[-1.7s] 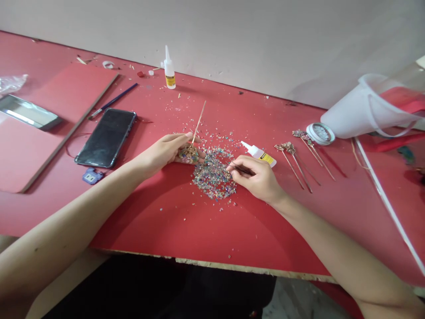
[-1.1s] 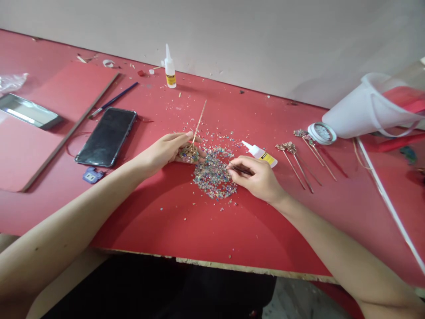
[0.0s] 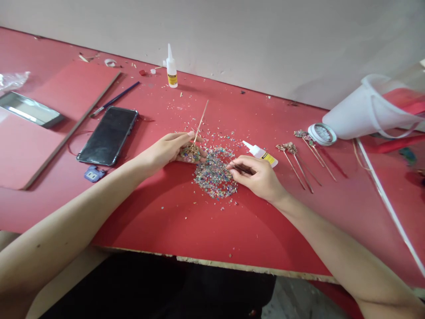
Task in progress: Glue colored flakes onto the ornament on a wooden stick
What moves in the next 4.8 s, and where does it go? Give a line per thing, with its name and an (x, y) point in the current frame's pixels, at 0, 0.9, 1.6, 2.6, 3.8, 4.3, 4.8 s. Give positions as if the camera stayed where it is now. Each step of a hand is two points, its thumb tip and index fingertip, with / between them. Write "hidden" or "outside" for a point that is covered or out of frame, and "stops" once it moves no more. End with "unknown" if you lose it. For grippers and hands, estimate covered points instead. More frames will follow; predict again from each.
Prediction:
small metal tweezers: (239, 168) (240, 168) (239, 169) (237, 175) (238, 174) (230, 170) (234, 169)
right hand: (232, 171)/(229, 171) (233, 171)/(229, 171) (227, 173)/(233, 174) (227, 182)/(235, 181) (228, 179)/(230, 177) (230, 176)/(220, 169) (228, 173)/(225, 170)

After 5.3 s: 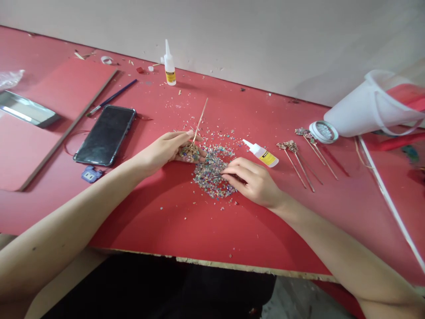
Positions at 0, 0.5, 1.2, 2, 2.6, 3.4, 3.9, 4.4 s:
small metal tweezers: (230, 174) (231, 171) (231, 172) (227, 174) (229, 163) (234, 161) (233, 162) (237, 151)
right hand: (228, 176)/(221, 174) (228, 176)/(221, 172) (228, 178)/(222, 174) (226, 178)/(219, 175) (228, 168)/(222, 165) (232, 165)/(225, 162) (232, 166)/(225, 163) (240, 156)/(233, 153)

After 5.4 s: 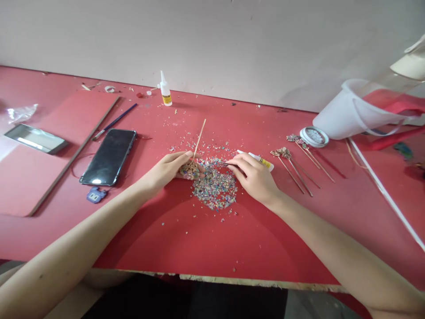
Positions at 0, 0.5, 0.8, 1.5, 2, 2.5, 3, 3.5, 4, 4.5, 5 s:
ornament on a thin stick: (193, 161) (192, 161) (192, 163) (199, 166) (202, 170) stops
small metal tweezers: (230, 164) (231, 163) (230, 163) (230, 168) (223, 175) (222, 175) (220, 177) stops
left hand: (193, 152)/(203, 155) (193, 152)/(203, 155) (193, 153)/(203, 154) (198, 158)/(210, 160) (202, 163)/(213, 163) stops
right hand: (231, 167)/(226, 165) (231, 167)/(227, 164) (232, 166)/(228, 164) (233, 173)/(226, 169) (231, 178)/(222, 176) (230, 179)/(221, 174) (227, 182)/(219, 178) stops

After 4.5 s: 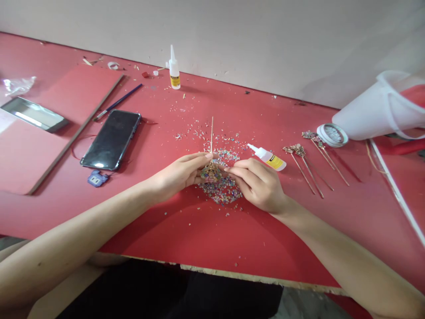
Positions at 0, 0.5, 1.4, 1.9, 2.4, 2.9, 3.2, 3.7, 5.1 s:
ornament on a thin stick: (212, 163) (212, 163) (211, 163) (211, 163) (211, 163) (211, 163) (210, 162) (210, 163) (208, 155)

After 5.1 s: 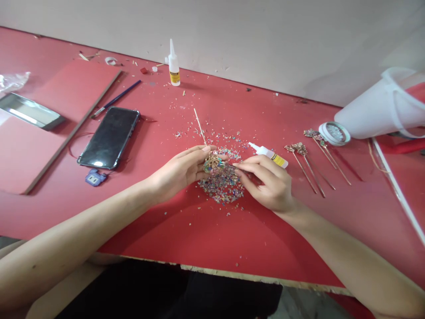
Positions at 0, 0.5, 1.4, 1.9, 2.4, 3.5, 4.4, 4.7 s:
ornament on a thin stick: (209, 154) (209, 154) (208, 155) (209, 157) (211, 161) stops

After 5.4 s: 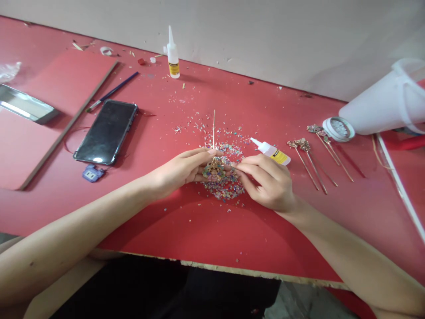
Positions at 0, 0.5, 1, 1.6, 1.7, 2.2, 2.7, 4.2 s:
ornament on a thin stick: (214, 159) (213, 158) (212, 155) (205, 149) (204, 148) (193, 135) stops
small metal tweezers: (236, 167) (239, 163) (243, 159) (253, 153) (255, 150) (247, 161) (242, 163) (250, 173)
left hand: (217, 150)/(227, 155) (216, 149)/(227, 155) (212, 154)/(223, 154) (205, 146)/(214, 144) (204, 145)/(213, 142) (193, 127)/(204, 130) stops
right hand: (240, 173)/(235, 168) (244, 169)/(237, 163) (244, 164)/(239, 158) (251, 158)/(247, 154) (255, 155)/(251, 151) (245, 166)/(239, 160) (241, 168)/(235, 163) (252, 177)/(247, 176)

